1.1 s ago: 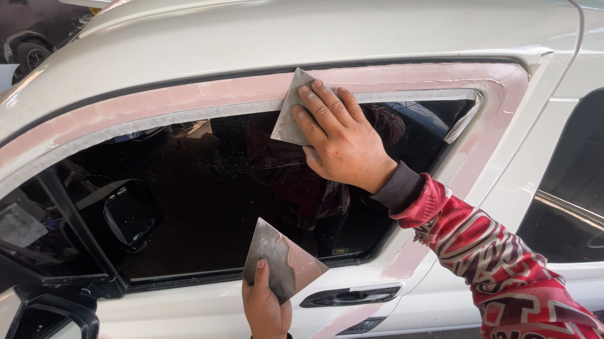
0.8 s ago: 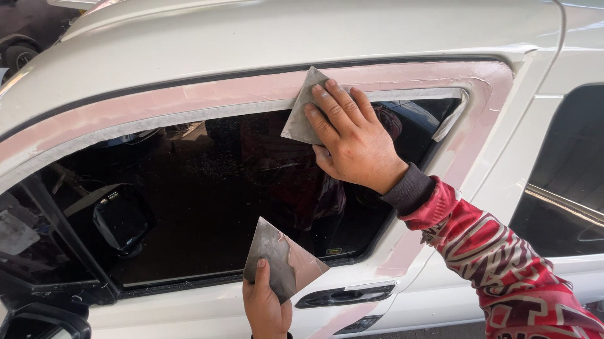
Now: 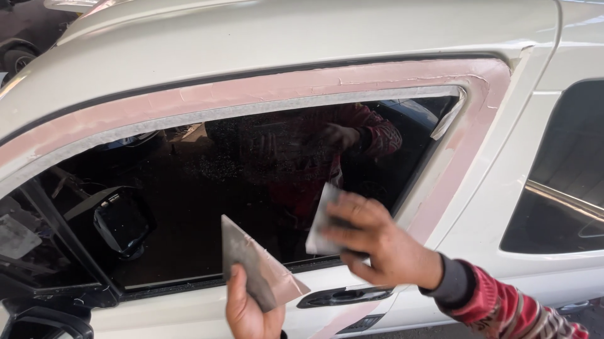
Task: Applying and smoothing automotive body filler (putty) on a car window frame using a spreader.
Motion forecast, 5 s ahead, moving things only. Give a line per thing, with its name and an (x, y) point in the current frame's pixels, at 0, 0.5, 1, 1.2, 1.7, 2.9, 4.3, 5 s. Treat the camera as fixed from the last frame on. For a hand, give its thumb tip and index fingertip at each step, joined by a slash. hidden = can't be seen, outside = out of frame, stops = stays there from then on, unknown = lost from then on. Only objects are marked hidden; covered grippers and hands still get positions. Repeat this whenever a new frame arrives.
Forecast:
gray metal spreader: (332, 222) (278, 130) (305, 82) (314, 81) (345, 79) (416, 80) (479, 87) (499, 103)
metal spreader with pink putty: (257, 266) (254, 267) (257, 266) (259, 266) (267, 264) (289, 256) (311, 249) (318, 249)
left hand: (239, 266)/(245, 241) (230, 272)/(237, 250) (233, 270)/(238, 251) (236, 269)/(241, 249) (245, 266)/(249, 247) (270, 255)/(272, 240) (293, 246)/(294, 231) (301, 244)/(302, 230)
right hand: (349, 255)/(325, 233) (288, 162)/(273, 131) (306, 121)/(287, 102) (311, 122)/(293, 101) (335, 121)/(320, 96) (398, 118)/(389, 94) (453, 119)/(450, 93) (470, 132)/(472, 106)

